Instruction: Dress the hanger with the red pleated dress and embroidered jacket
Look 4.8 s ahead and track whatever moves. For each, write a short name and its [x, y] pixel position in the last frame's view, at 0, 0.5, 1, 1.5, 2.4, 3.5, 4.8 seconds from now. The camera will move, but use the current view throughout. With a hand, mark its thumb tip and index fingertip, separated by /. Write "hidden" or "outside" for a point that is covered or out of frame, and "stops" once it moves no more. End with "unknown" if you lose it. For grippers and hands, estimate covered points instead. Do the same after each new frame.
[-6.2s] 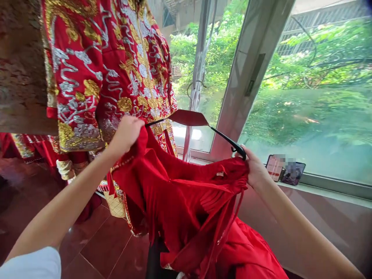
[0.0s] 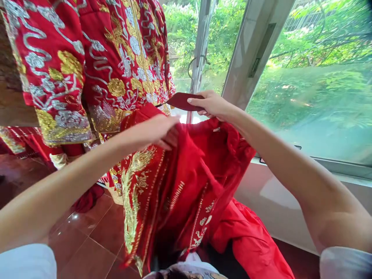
red pleated dress with gold embroidery: hidden [182, 183] [183, 176] [190, 169] [196, 165] [198, 167] [192, 170]
dark red hanger with black arms: [183, 102] [184, 102] [185, 103] [192, 103] stops
right hand: [185, 102]/[190, 104] [185, 102]/[189, 105] [184, 103]/[186, 108] [228, 123]/[229, 126] [233, 103]/[227, 106] [248, 99]/[241, 99] [222, 115]/[220, 117]

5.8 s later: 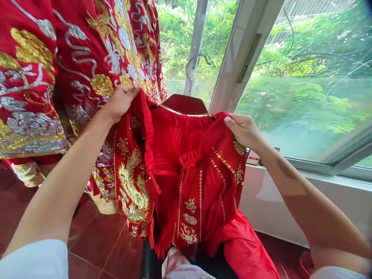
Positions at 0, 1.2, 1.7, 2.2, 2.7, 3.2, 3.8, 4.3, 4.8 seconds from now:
red pleated dress with gold embroidery: [179, 172] [174, 177] [181, 176] [184, 176] [183, 172] [183, 179] [188, 175] [183, 173] [186, 175]
right hand: [221, 117]/[220, 128] [200, 104]/[206, 118] unknown

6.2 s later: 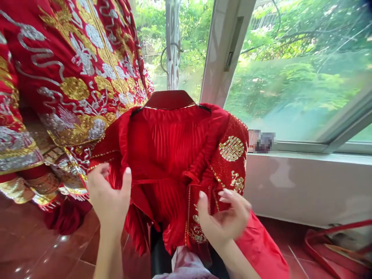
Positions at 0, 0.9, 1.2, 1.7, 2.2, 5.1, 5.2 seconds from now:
red pleated dress with gold embroidery: [171, 172] [169, 180] [170, 178] [172, 173] [175, 174] [172, 169] [172, 169]
left hand: [133, 166]/[119, 159] [155, 149]/[148, 156] [180, 191]/[176, 194] [176, 186]/[177, 186] [169, 215]/[168, 213] [170, 198]/[172, 192] [152, 192]/[157, 184]
right hand: [206, 182]/[216, 168] [175, 167]/[177, 162] [186, 175]/[191, 174] [204, 167]/[204, 163] [184, 207]/[185, 205] [186, 185]/[179, 184] [203, 178]/[193, 173]

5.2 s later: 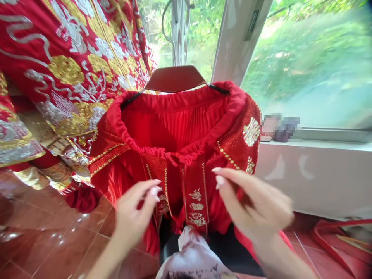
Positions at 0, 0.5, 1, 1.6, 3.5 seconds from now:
red pleated dress with gold embroidery: [177, 161] [180, 161] [186, 152] [185, 159] [186, 164]
left hand: [156, 184]/[161, 176] [114, 106]/[115, 108] [105, 56]/[104, 65] [131, 97]/[131, 98] [98, 109]/[105, 110]
right hand: [214, 172]/[203, 167] [256, 69]/[246, 77] [245, 38]/[233, 50] [234, 89]/[222, 85] [261, 94]/[257, 101]

